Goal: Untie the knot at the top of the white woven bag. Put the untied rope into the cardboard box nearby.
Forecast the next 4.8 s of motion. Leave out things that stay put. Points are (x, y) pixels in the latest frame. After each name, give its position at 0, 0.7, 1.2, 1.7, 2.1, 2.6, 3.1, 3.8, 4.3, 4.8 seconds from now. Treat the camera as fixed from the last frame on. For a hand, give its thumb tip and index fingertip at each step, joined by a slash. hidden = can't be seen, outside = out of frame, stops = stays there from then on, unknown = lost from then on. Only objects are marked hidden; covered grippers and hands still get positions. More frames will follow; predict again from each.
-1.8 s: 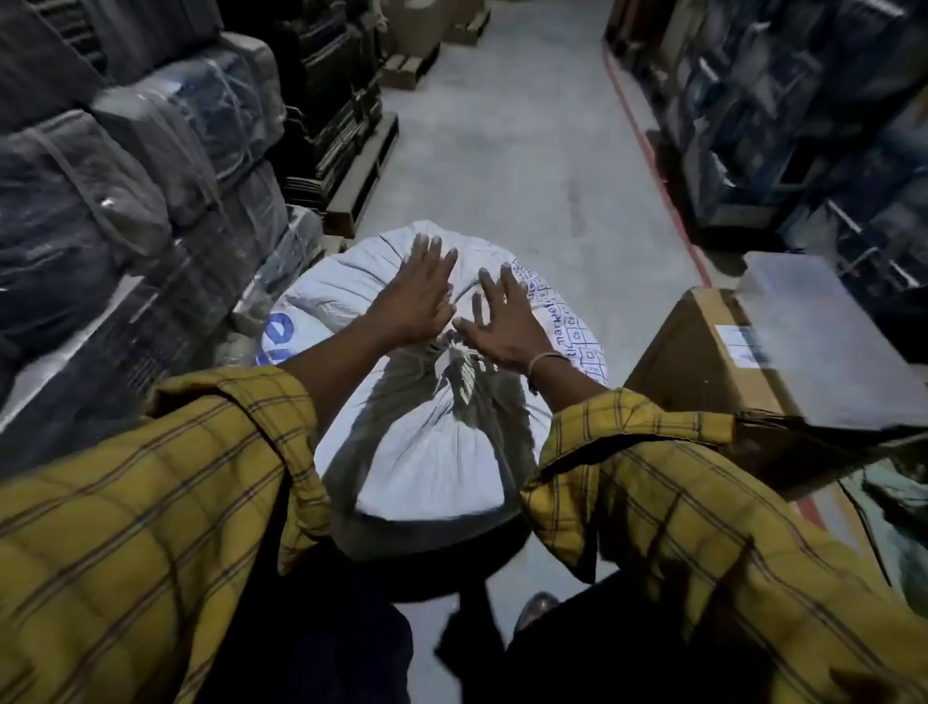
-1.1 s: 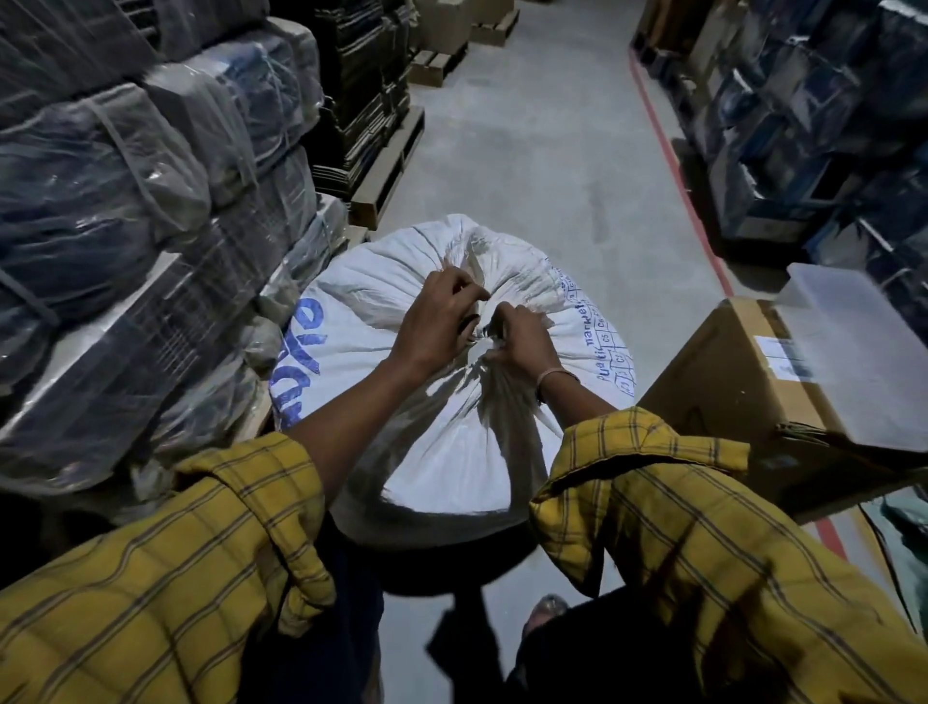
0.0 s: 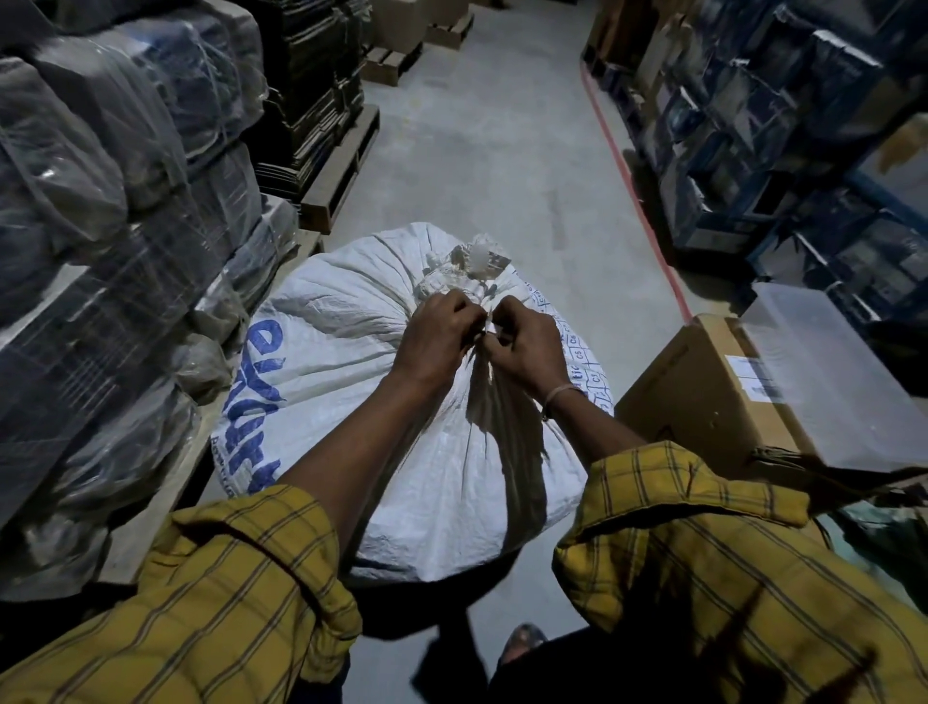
white woven sack with blue print: (416, 399) (414, 396) (411, 396) (415, 399) (430, 407) (451, 417) (452, 405) (446, 377) stops
thin white rope tie: (487, 328) (493, 327) (488, 324) (512, 339) (519, 341) (562, 343) (577, 323) (701, 331) (737, 362) (712, 378)
left hand: (474, 334)/(474, 325) (484, 324)/(476, 310) (467, 323)/(468, 316) (505, 340)/(503, 329) (517, 349)/(483, 344) (524, 353)/(528, 342) (540, 340)/(543, 328) (674, 350)/(662, 339) (674, 331)/(683, 330) (712, 305)/(685, 307)
right hand: (488, 336)/(499, 329) (503, 341)/(509, 332) (502, 341)/(513, 335) (508, 343)/(516, 334) (529, 349)/(538, 337) (572, 355)/(577, 344) (597, 319)/(597, 311) (715, 259)/(722, 248) (810, 288)/(802, 278) (781, 316)/(772, 304)

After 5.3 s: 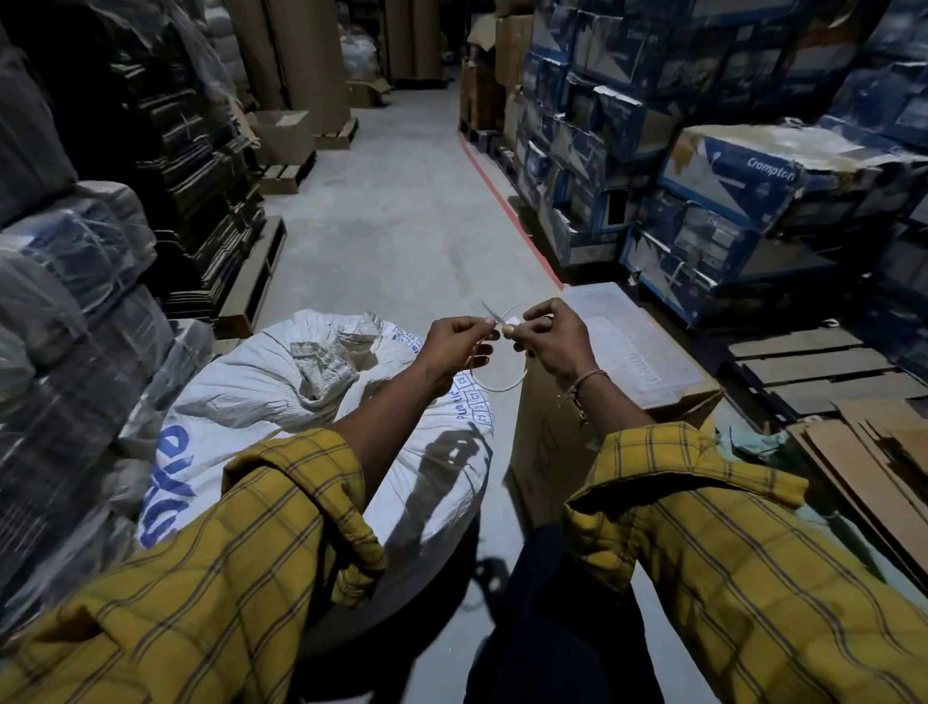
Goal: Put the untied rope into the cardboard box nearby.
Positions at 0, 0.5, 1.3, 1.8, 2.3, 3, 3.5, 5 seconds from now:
thin white rope tie: (499, 389) (523, 372) (608, 341) (602, 349) (642, 350) hidden hidden hidden
left hand: (492, 326)/(494, 333) (514, 315)/(512, 323) (586, 302)/(580, 318) (584, 309)/(586, 321) (623, 309)/(598, 295) (595, 323)/(594, 290) (588, 320)/(576, 297) (594, 332)/(573, 315)
right hand: (508, 331)/(532, 322) (547, 318)/(563, 323) (599, 362)/(642, 326) (641, 320)/(643, 320) (651, 303)/(636, 310) (631, 309)/(630, 311) (610, 333)/(633, 315) (619, 392)/(636, 328)

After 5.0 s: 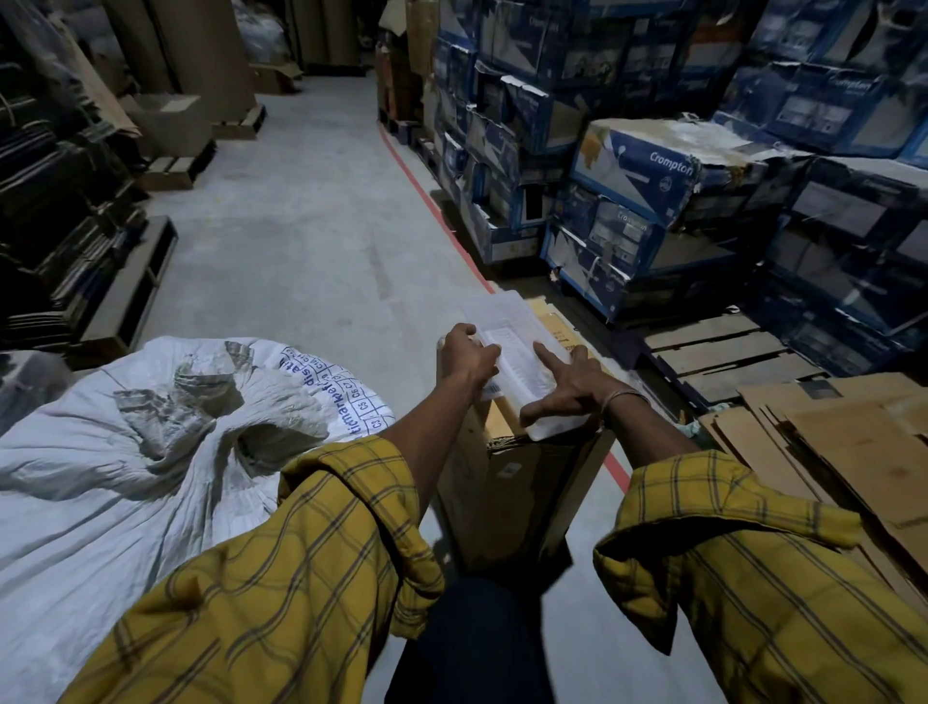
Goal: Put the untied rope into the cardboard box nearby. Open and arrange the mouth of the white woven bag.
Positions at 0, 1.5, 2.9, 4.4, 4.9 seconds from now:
white woven sack with blue print: (167, 494) (167, 494) (167, 525) (158, 553) (147, 552)
clear plastic box with lid: (525, 363) (524, 357) (548, 352) stops
left hand: (495, 347)/(474, 328) (499, 365)/(476, 329) (148, 372)/(163, 355) (119, 439)/(162, 414) (142, 440)/(156, 409)
right hand: (520, 418)/(538, 341) (492, 394)/(531, 337) (198, 368)/(195, 356) (189, 511)/(181, 520) (189, 407)/(203, 387)

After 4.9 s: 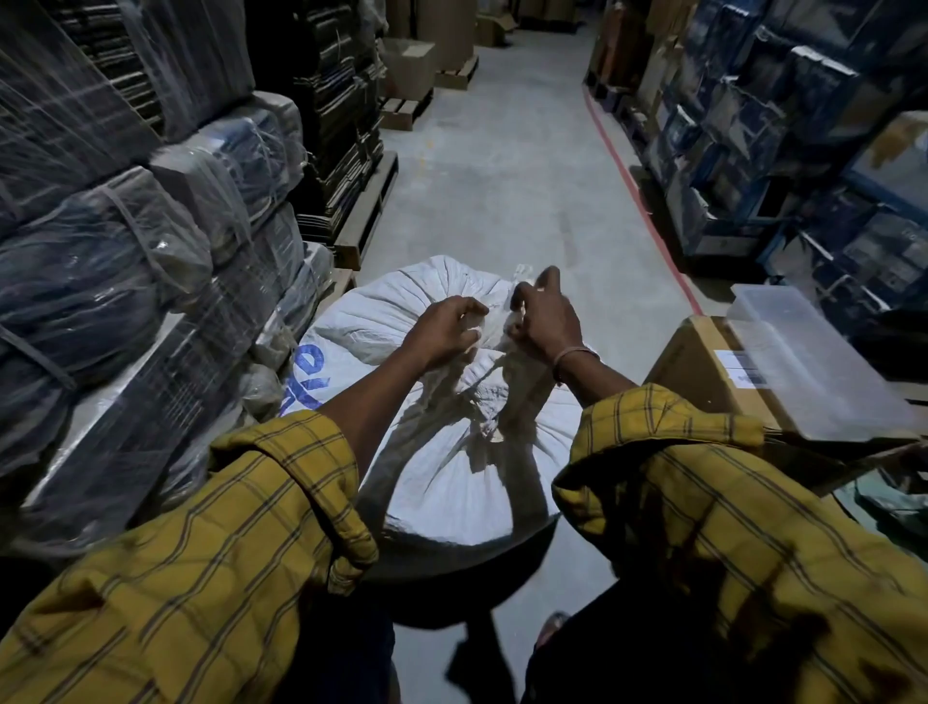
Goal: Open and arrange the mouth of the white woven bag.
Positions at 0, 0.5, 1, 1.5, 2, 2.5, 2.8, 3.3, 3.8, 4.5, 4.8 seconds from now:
white woven sack with blue print: (450, 418) (454, 425) (453, 420) (447, 418) (457, 406) (456, 405) (450, 408) (455, 403) (464, 401) (459, 401) (466, 406)
left hand: (474, 333)/(482, 313) (462, 319)/(486, 305) (451, 312)/(485, 304) (427, 293)/(435, 286) (466, 315)/(466, 306) (470, 271)/(458, 256) (437, 279)/(451, 255) (468, 303)/(470, 272) (428, 253)/(425, 250) (426, 258)/(438, 265) (440, 294)/(436, 265)
right hand: (516, 318)/(525, 305) (476, 423)/(500, 436) (510, 332)/(520, 297) (503, 271)/(519, 265) (486, 274)/(501, 274) (480, 289)/(495, 276) (506, 277)/(509, 287) (518, 262)/(525, 277) (517, 242)/(530, 255) (526, 284)/(520, 278) (527, 300)/(526, 296)

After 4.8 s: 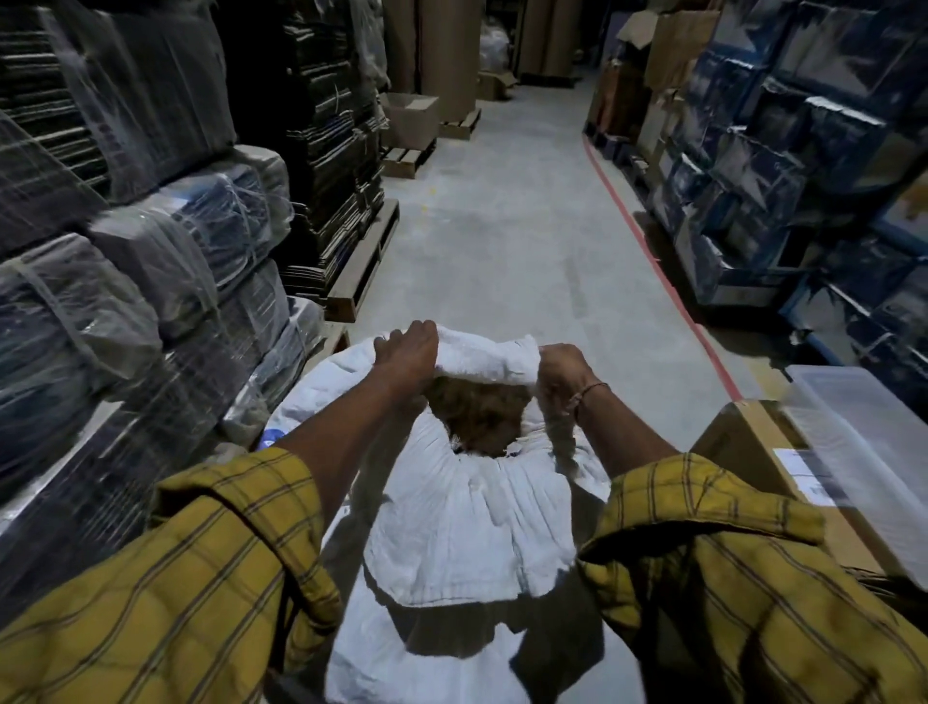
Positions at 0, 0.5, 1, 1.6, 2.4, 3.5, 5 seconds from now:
white woven sack with blue print: (464, 515) (457, 524) (455, 526) (453, 521) (457, 528) (447, 546) (458, 546)
left hand: (433, 374)/(429, 339) (406, 366)/(425, 357) (454, 401)/(439, 347) (377, 381)/(441, 344) (391, 419)/(417, 343) (391, 494)/(419, 452) (380, 458)/(404, 367)
right hand: (538, 381)/(537, 376) (552, 355)/(564, 362) (504, 429)/(542, 397) (582, 412)/(550, 387) (585, 368)/(593, 396) (533, 479)/(513, 454) (538, 479)/(554, 391)

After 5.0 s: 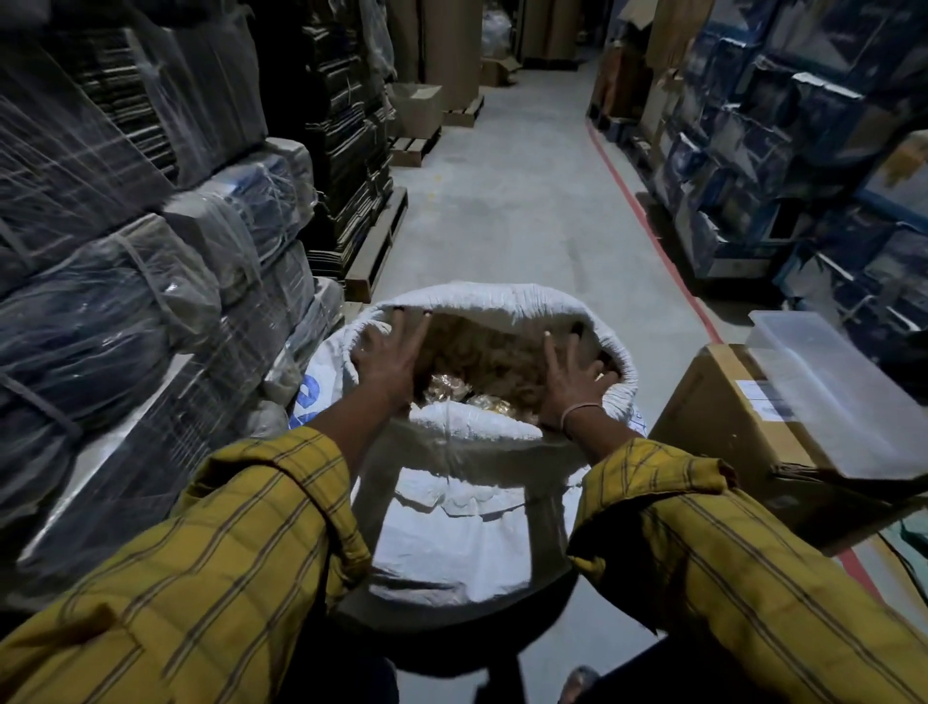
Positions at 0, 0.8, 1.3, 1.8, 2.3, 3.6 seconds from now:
left hand: (405, 393)/(423, 318) (449, 339)/(463, 305) (454, 295)/(448, 300) (456, 303)/(451, 286) (439, 377)/(447, 319) (437, 367)/(458, 335)
right hand: (536, 410)/(549, 336) (533, 349)/(537, 317) (540, 329)/(537, 334) (532, 306)/(539, 307) (520, 396)/(524, 336) (536, 376)/(536, 347)

